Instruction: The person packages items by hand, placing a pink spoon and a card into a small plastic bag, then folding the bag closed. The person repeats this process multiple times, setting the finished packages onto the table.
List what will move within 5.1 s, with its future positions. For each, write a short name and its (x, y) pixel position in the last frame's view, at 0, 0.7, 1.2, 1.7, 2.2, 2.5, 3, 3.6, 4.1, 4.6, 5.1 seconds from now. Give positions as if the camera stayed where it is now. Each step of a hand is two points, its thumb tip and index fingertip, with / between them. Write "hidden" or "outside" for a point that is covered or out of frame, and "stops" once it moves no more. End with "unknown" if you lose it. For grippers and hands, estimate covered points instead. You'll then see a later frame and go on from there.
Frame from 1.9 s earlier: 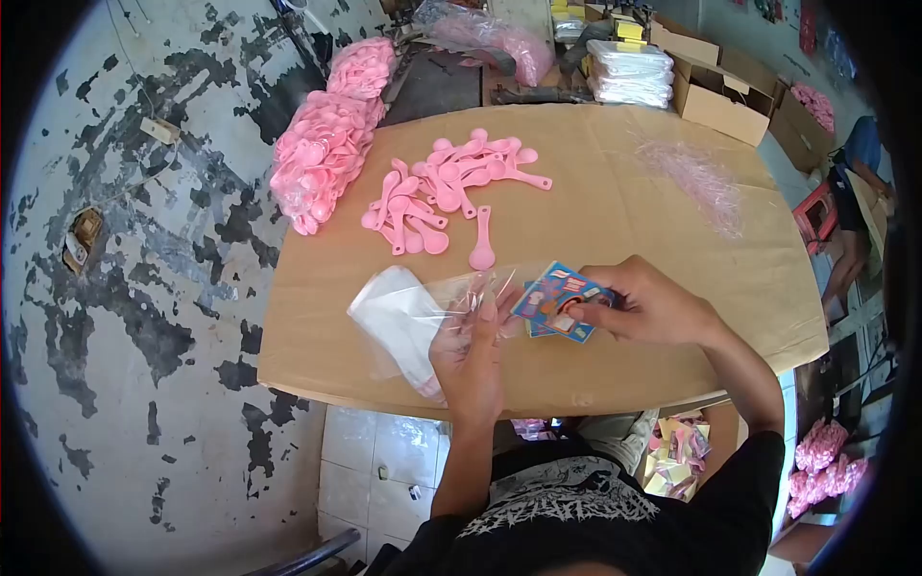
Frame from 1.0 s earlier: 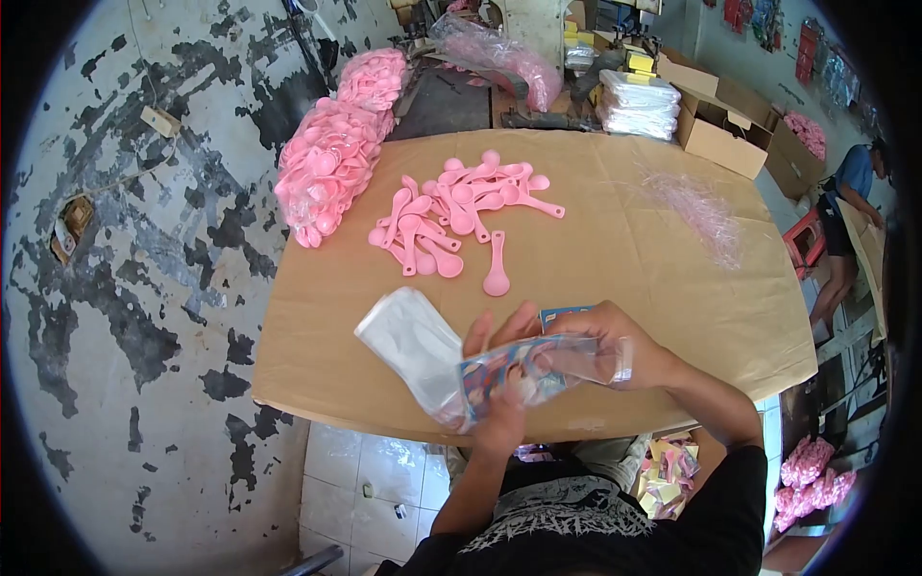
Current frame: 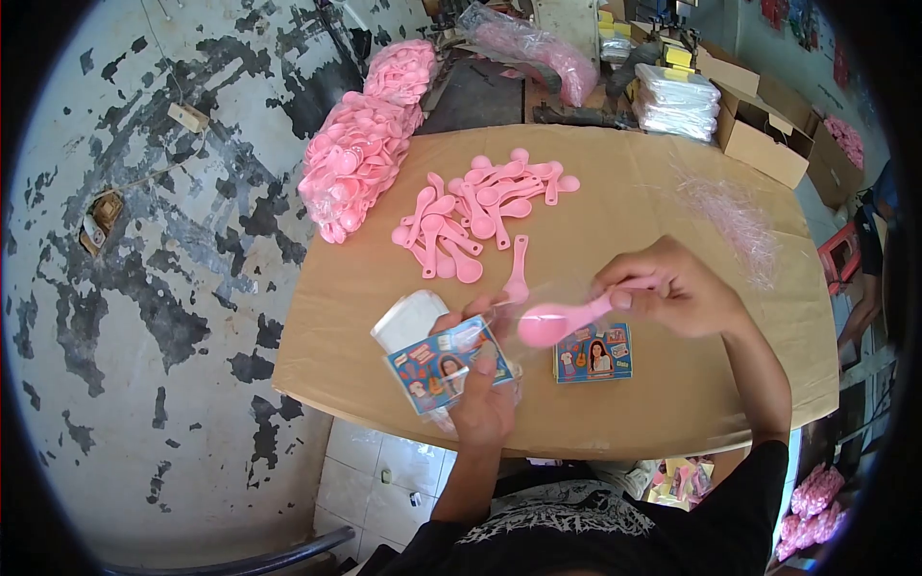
clear plastic bag: (490, 346) (655, 337) (602, 283) (557, 294) (558, 305) (552, 285) (551, 281) (537, 264) (553, 245) (561, 260) (558, 271)
blue picture card with yellow back: (449, 364) (653, 349) (610, 323) (551, 330) (542, 337) (546, 315) (543, 314) (534, 291) (549, 279) stops
pink plastic spoon: (579, 314) (661, 340) (586, 277) (553, 285) (557, 300) (546, 273) (544, 274) (531, 252) (546, 228) (552, 236) (552, 242)
left hand: (490, 357)/(452, 310) (633, 415)/(563, 297) (613, 283)/(623, 261) (552, 236)/(570, 226) (563, 260)/(572, 241) (535, 223)/(554, 214) (540, 225)/(554, 217) (518, 204)/(533, 194) (529, 209)/(551, 199) (532, 223)/(548, 205) (528, 232)/(548, 218)
right hand: (615, 314)/(600, 298) (675, 317)/(671, 310) (619, 208)/(606, 197) (585, 226)/(583, 208) (584, 237)/(595, 230) (692, 180)/(690, 192) (614, 220)/(605, 213) (736, 148)/(730, 131) (567, 241)/(556, 229) (581, 226)/(565, 216) (596, 247)/(577, 241)

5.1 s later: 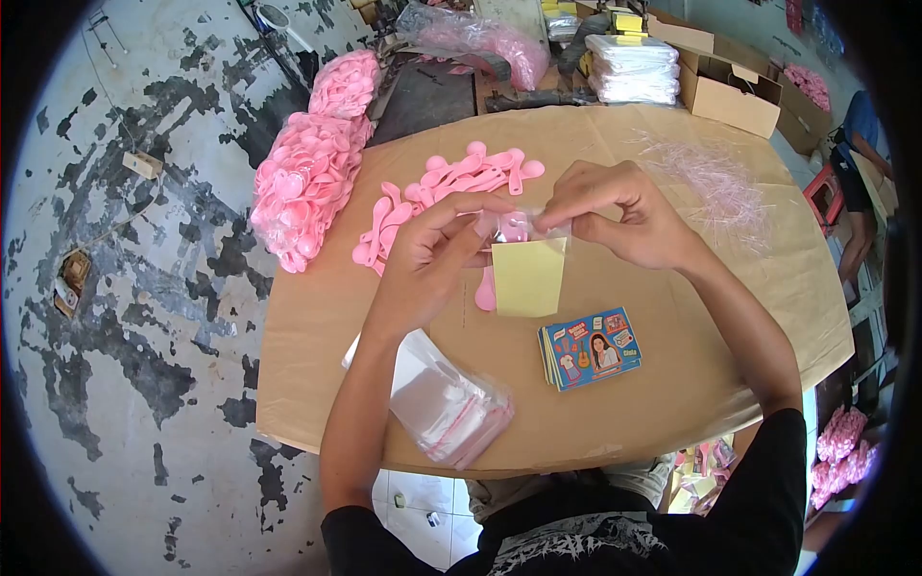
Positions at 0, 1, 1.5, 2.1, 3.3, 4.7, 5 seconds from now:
clear plastic bag: (529, 265) (533, 283) (749, 465) hidden hidden hidden hidden
blue picture card with yellow back: (529, 278) (534, 298) (750, 467) hidden hidden hidden hidden
clear plastic bag: hidden hidden hidden hidden (420, 394) (462, 241) (424, 235)
blue picture card with yellow back: (592, 347) (592, 347) (592, 347) (592, 347) (592, 347) (592, 347) (566, 317)
left hand: (486, 224)/(508, 204) (509, 277)/(488, 258) (376, 397)/(367, 367) (409, 409)/(398, 386) (407, 409)/(409, 388) (449, 215)/(471, 196) (417, 210)/(436, 196)
right hand: (570, 228)/(545, 225) (592, 234)/(556, 200) (746, 379)/(723, 360) (473, 309)/(470, 300) (460, 387)/(474, 362) (580, 309)/(564, 284) (574, 312)/(577, 304)

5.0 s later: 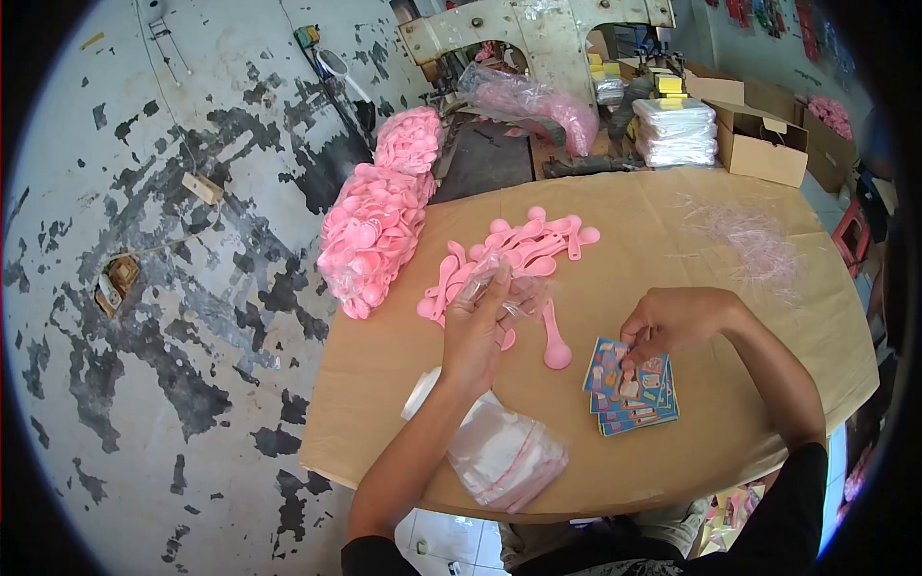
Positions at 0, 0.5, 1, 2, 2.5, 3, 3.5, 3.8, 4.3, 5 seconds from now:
clear plastic bag: (501, 295) (506, 291) (511, 293) (514, 292) (533, 303) (443, 283) (481, 295) (487, 300) (450, 276) (446, 271)
blue picture card with yellow back: (622, 372) (585, 296) (600, 298) (579, 295) (541, 310) (456, 291) (481, 298) (475, 301) (432, 286) (420, 284)
blue picture card with yellow back: hidden (598, 317) (629, 333) (635, 357) stops
blue picture card with yellow back: hidden hidden (619, 356) (632, 378) stops
left hand: (498, 273)/(512, 261) (508, 277)/(524, 264) (506, 279)/(519, 265) (518, 285)/(532, 265) (561, 309)/(565, 280) (468, 275)/(481, 231) (498, 293)/(497, 251) (510, 299)/(489, 258) (463, 270)/(438, 245) (446, 262)/(433, 238)
right hand: (629, 368)/(631, 360) (600, 292)/(592, 299) (617, 300)/(608, 309) (593, 293)/(582, 302) (576, 313)/(569, 317) (508, 279)/(508, 288) (534, 294)/(519, 288) (537, 285)/(519, 286) (559, 278)/(547, 272) (569, 252)/(555, 244)

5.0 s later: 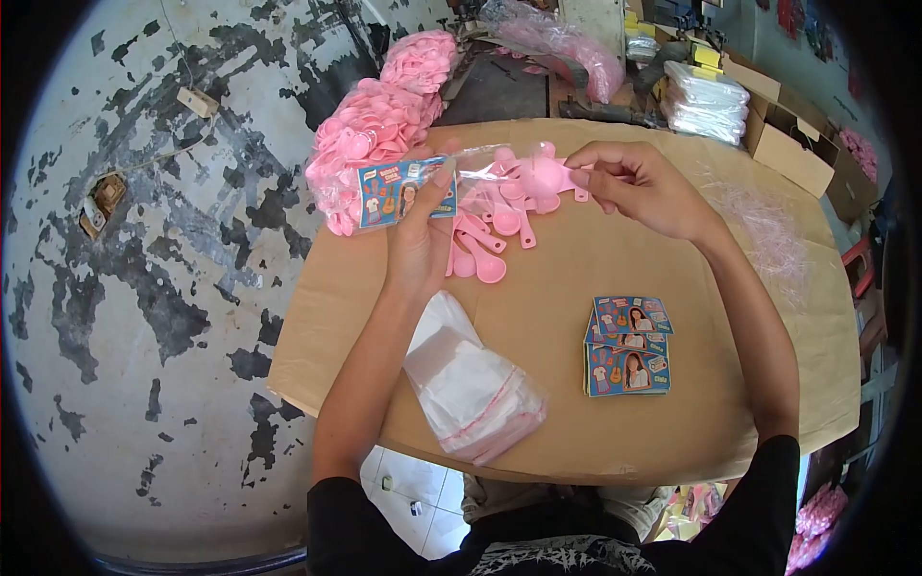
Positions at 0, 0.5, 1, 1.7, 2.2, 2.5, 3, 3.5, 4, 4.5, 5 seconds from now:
clear plastic bag: (439, 184) (449, 187) (467, 191) (499, 210) (602, 247) (561, 255) (544, 269) (545, 294) (533, 255) (535, 251) (551, 263)
blue picture card with yellow back: (406, 192) (421, 193) (432, 196) (457, 216) (601, 280) (560, 297) (531, 308) (530, 326) (531, 283) (540, 285) (553, 276)
pink plastic spoon: (559, 177) (557, 170) (537, 185) (532, 216) (599, 235) (559, 241) (548, 260) (550, 284) (534, 232) (536, 227) (546, 226)
left hand: (440, 173)/(429, 147) (456, 176)/(440, 144) (467, 178)/(452, 147) (496, 203)/(504, 166) (577, 275)/(567, 199) (573, 269)/(587, 248) (531, 215)/(547, 193) (540, 247)/(547, 213) (513, 197)/(535, 193) (508, 197)/(530, 179) (525, 212)/(543, 196)
right hand: (581, 183)/(566, 173) (580, 176)/(571, 169) (572, 185)/(559, 178) (559, 212)/(549, 197) (611, 195)/(614, 197) (587, 151)/(579, 148) (573, 202)/(567, 176) (565, 222)/(578, 207) (721, 164)/(709, 149) (546, 225)/(533, 203) (558, 209)/(546, 203)

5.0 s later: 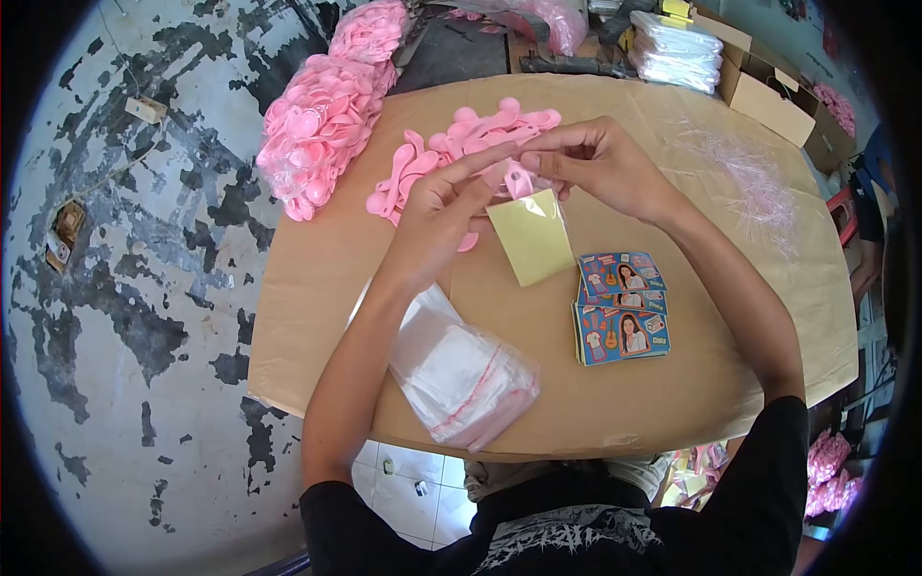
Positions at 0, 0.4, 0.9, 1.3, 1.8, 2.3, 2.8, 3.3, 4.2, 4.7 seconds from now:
clear plastic bag: hidden hidden hidden hidden hidden (437, 362) (486, 300) (459, 176) (411, 142) (394, 171)
blue picture card with yellow back: (621, 274) (621, 274) (621, 274) (621, 274) (621, 274) (621, 274) (618, 258) (615, 242) (434, 141) (367, 170)
left hand: (493, 169)/(512, 150) (495, 188)/(513, 164) (491, 198)/(497, 192) (502, 217)/(488, 173) (422, 395)/(427, 369) (438, 411)/(443, 397) (468, 306)/(501, 277) (473, 146)/(482, 133) (454, 143)/(462, 123) (409, 154)/(395, 100)
right hand: (530, 162)/(515, 157) (548, 172)/(523, 160) (569, 189)/(543, 196) (540, 191)/(515, 157) (603, 342)/(601, 308) (469, 331)/(490, 326) (535, 301)/(523, 297) (617, 245)/(611, 236) (462, 161)/(469, 177) (426, 167)/(428, 170)

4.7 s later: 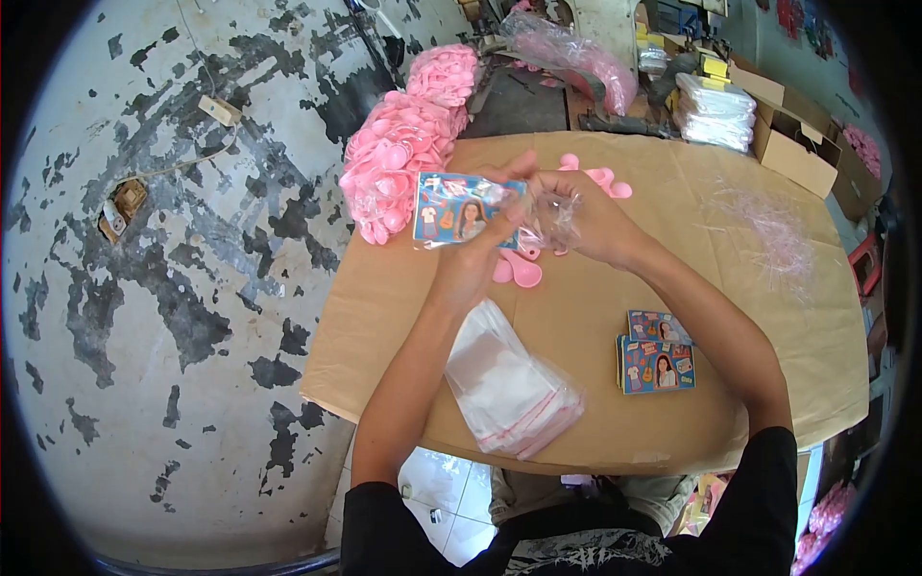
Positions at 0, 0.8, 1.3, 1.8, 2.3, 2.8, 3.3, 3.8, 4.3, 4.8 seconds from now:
clear plastic bag: (493, 213) (474, 195) (472, 193) (463, 194) (464, 194) (479, 197) (558, 165) (576, 238) (577, 273) (570, 293)
blue picture card with yellow back: (468, 209) (434, 198) (439, 201) (436, 200) (432, 200) (442, 204) (532, 181) (576, 263) (577, 301) (563, 319)
pink plastic spoon: hidden hidden (587, 164) (570, 173) (572, 170) (560, 183) (584, 165) (570, 231) (569, 261) (567, 277)
left hand: (510, 202)/(497, 156) (477, 184)/(459, 164) (471, 186)/(462, 168) (466, 183)/(457, 162) (463, 182)/(457, 159) (474, 187)/(464, 162) (478, 183)/(494, 169) (589, 266)/(586, 242) (553, 224)/(571, 213) (564, 238)/(577, 224)
right hand: (519, 213)/(516, 216) (562, 216)/(558, 200) (594, 181)/(589, 174) (601, 164)/(584, 167) (602, 165)/(589, 172) (584, 176)/(570, 178) (605, 150)/(607, 151) (573, 180)/(576, 174) (578, 187)/(570, 169) (580, 225)/(578, 207)

